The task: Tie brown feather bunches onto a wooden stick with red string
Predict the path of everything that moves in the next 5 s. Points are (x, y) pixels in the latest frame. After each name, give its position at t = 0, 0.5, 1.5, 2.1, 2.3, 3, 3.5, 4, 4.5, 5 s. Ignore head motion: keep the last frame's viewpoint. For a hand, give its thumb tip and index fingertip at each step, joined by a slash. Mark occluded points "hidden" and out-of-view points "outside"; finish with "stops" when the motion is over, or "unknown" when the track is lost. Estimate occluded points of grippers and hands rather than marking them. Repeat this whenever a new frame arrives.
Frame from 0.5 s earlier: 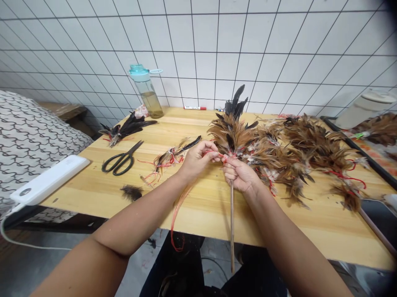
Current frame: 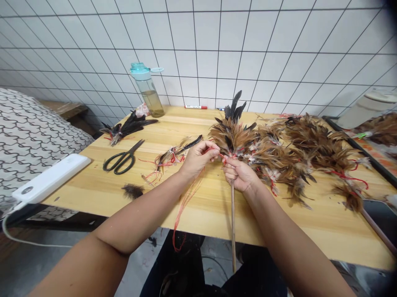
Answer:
wooden stick with brown and black feathers: (233, 149) (233, 150) (236, 150) (235, 150) (241, 149) stops
red string: (183, 203) (183, 201) (184, 202) (185, 200) (195, 202) (185, 201) (182, 198) (182, 201) (181, 204) (184, 207)
left hand: (220, 151)/(217, 149) (218, 147)/(215, 150) (221, 155)/(211, 153) (223, 162)/(221, 156) (214, 147)/(216, 146) (207, 154)/(209, 158) (202, 153)/(199, 158) (215, 160)/(216, 157) (218, 151)/(218, 152) (227, 161)/(224, 155)
right hand: (221, 156)/(229, 161) (222, 156)/(228, 161) (224, 154)/(229, 159) (222, 154)/(228, 161) (228, 153)/(232, 158) (233, 153)/(236, 157) stops

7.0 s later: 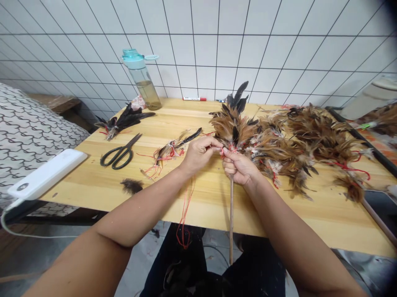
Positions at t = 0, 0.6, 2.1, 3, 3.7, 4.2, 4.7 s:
red string: (187, 200) (190, 200) (195, 200) (193, 198) (194, 203) (195, 209) (195, 199)
left hand: (221, 148)/(222, 148) (223, 146)/(219, 145) (221, 150)/(217, 149) (220, 146)/(215, 143) (221, 155)/(221, 153) (220, 158)/(220, 158) (219, 152)/(216, 150)

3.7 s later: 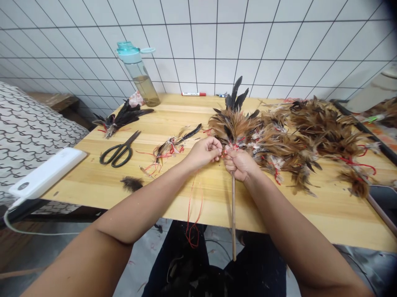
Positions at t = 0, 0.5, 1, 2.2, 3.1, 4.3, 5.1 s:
red string: (195, 200) (196, 206) (196, 196) (196, 192) (196, 194) (198, 193) (202, 192)
right hand: (225, 147)/(230, 152) (220, 145)/(228, 153) (217, 147)/(223, 152) (221, 145)/(229, 151) (219, 148)/(227, 152) (220, 148)/(229, 151) (218, 152)/(228, 153)

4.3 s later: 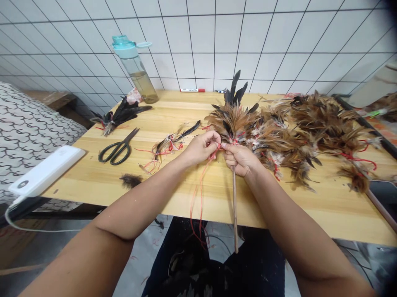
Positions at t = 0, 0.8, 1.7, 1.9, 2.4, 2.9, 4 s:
red string: (198, 190) (201, 189) (203, 190) (203, 190) (206, 189) (201, 190) (201, 190)
left hand: (218, 146)/(220, 144) (221, 148)/(220, 145) (221, 150)/(219, 146) (221, 150)/(219, 146) (222, 142)/(215, 145) (213, 138)/(212, 142) (211, 138)/(210, 141)

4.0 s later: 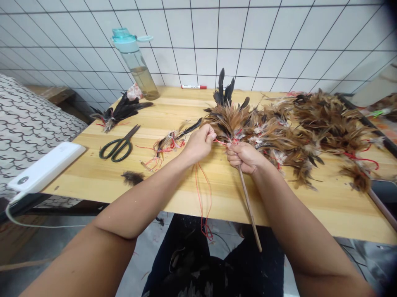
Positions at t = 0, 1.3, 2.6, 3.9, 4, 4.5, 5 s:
wooden stick with brown and black feathers: (233, 136) (243, 135) (251, 129) (292, 138) (285, 138) (279, 140) (273, 141)
red string: (203, 188) (204, 188) (206, 184) (218, 185) (214, 185) (218, 189) (215, 188)
small brown feather bunch: hidden hidden hidden (221, 136) (223, 135) (219, 132) (228, 119)
left hand: (213, 135)/(212, 138) (215, 138)/(213, 140) (221, 144)/(218, 149) (215, 133)/(220, 134) (219, 133)/(223, 133) (211, 131)/(213, 131) (233, 133)/(227, 129)
right hand: (224, 147)/(233, 148) (233, 142)/(240, 144) (251, 127)/(242, 138) (291, 142)/(282, 149) (285, 143)/(276, 151) (278, 145)/(268, 150) (284, 142)/(260, 148)

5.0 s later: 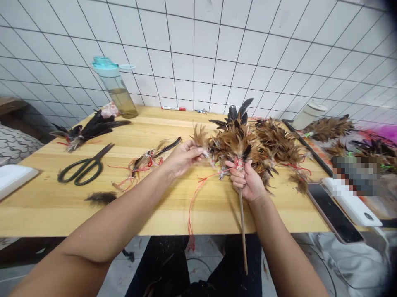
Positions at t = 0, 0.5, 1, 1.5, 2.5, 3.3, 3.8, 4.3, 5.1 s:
wooden stick with brown and black feathers: (238, 157) (225, 163) (222, 163) (238, 157) (219, 162) (220, 160) (217, 159) (210, 155) (211, 157)
red string: (192, 203) (191, 208) (191, 207) (202, 209) (196, 211) (204, 211) (199, 208) (190, 212) (194, 219)
small brown feather bunch: (201, 140) (214, 160) (211, 161) (192, 138) (209, 158) (210, 155) hidden hidden hidden
left hand: (206, 151)/(201, 147) (222, 168)/(218, 169) (219, 170)/(215, 169) (201, 146)/(190, 145) (221, 167)/(215, 169) (223, 166)/(220, 174) (221, 163)/(216, 174) (217, 159)/(210, 171) (216, 164)/(211, 169)
right hand: (247, 157)/(229, 163) (234, 157)/(221, 174) (223, 173)/(221, 181) (235, 162)/(226, 162) (225, 162)/(213, 174) (225, 167)/(215, 177) (224, 177)/(212, 176) (213, 182)/(205, 179) (223, 169)/(218, 168)

